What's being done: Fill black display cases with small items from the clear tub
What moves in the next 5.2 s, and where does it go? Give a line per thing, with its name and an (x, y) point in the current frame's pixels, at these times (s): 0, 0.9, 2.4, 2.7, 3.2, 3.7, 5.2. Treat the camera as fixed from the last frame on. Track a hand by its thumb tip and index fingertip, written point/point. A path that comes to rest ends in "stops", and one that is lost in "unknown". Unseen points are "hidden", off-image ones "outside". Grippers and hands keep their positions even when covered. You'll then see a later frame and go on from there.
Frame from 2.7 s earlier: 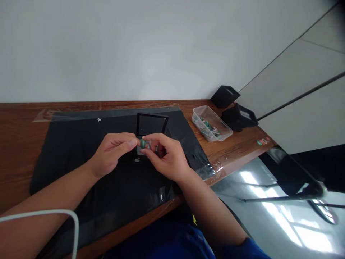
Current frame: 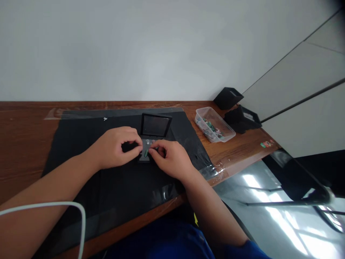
left hand: (141, 148)/(141, 149) (141, 164)/(145, 163) (148, 133)/(142, 146) (147, 131)/(142, 143) (143, 137)/(134, 152) (145, 142)/(133, 155) (149, 158)/(143, 161)

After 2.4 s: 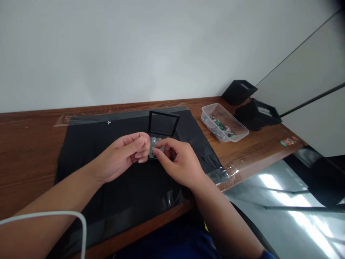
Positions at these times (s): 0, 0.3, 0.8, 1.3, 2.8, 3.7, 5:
left hand: (147, 137)/(142, 151) (145, 135)/(141, 147) (140, 143)/(133, 158) (143, 148)/(133, 161) (148, 165)/(142, 167) (122, 131)/(118, 134) (35, 95)/(35, 110)
right hand: (155, 151)/(155, 150) (154, 152)/(154, 151) (154, 150)/(155, 153) (153, 152)/(154, 155) (154, 155)/(153, 158) stops

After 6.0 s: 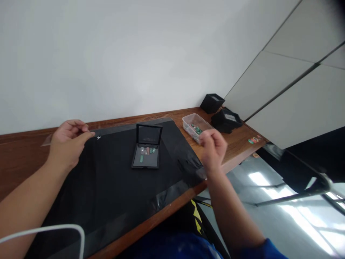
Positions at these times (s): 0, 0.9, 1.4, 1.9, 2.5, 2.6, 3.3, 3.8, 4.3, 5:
silver-grey press-on nail: hidden hidden hidden (201, 121) (176, 133) (163, 142) (152, 150) (149, 151) (142, 157) (143, 159)
left hand: (99, 130)/(86, 127) (97, 130)/(88, 142) (100, 131)/(91, 144) unknown
right hand: (203, 131)/(201, 140) (195, 127)/(195, 125) (197, 130)/(197, 129) (199, 122)/(201, 124) (178, 135)/(180, 134) (164, 144)/(166, 144) (152, 149)/(151, 151) (150, 150)/(150, 153) (145, 157)/(142, 161) (144, 158)/(141, 161)

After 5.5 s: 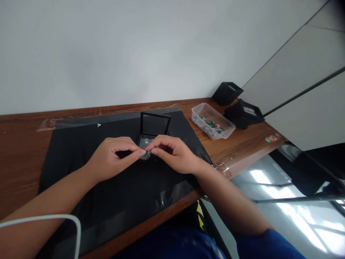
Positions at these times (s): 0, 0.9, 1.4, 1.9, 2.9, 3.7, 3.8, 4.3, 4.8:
silver-grey press-on nail: (147, 151) (159, 144) (155, 152) (155, 149) hidden hidden hidden (155, 151) hidden
left hand: (142, 152)/(143, 158) (144, 159)/(148, 152) (145, 160)/(147, 156) (145, 159)/(148, 155) (145, 158)/(148, 157) (144, 154)/(146, 155) (143, 152)/(147, 154) (141, 153)/(149, 153) (142, 156)/(148, 159)
right hand: (151, 151)/(146, 152) (160, 147)/(156, 144) (157, 154)/(154, 149) (157, 152)/(153, 149) (153, 155)/(150, 155) (150, 157)/(150, 159) (149, 162)/(151, 161) (151, 169)/(153, 166) (147, 172)/(151, 164)

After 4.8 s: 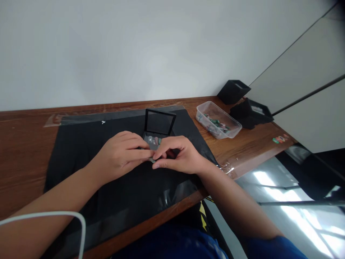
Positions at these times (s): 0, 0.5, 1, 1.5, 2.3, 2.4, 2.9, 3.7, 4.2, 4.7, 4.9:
left hand: (147, 154)/(152, 157) (149, 154)/(149, 148) (147, 151)/(148, 148) (148, 152)/(149, 147) stops
right hand: (152, 171)/(156, 162) (155, 154)/(155, 155) (154, 152)/(153, 153) (160, 152)/(159, 147) (160, 153)/(156, 150) (160, 153)/(157, 150) (161, 154)/(157, 151) (167, 147)/(158, 148) (172, 148)/(166, 154) (169, 150)/(160, 151) (160, 156)/(159, 152)

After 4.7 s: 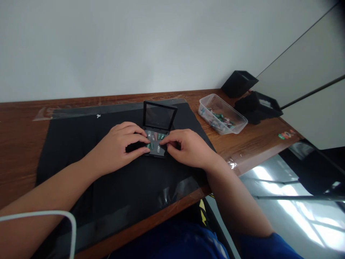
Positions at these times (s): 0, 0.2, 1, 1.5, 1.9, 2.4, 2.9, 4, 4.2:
green press-on nail: (148, 146) (148, 145) (148, 146) (147, 142) (145, 139) (143, 136) (146, 139) (145, 143) (146, 143)
left hand: (149, 149)/(149, 144) (149, 148)/(149, 143) (149, 149)/(149, 144) (148, 149)/(146, 149) (147, 142)/(144, 137) (145, 140)/(142, 132) (145, 139)/(145, 138) (146, 145)/(146, 140) (146, 145)/(146, 139)
right hand: (169, 146)/(160, 147) (160, 152)/(158, 148) (160, 154)/(164, 152) (160, 151)/(164, 151) (159, 146)/(162, 148) (163, 137)/(159, 145) (161, 142)/(156, 147) (160, 149)/(156, 141) (160, 149)/(155, 141)

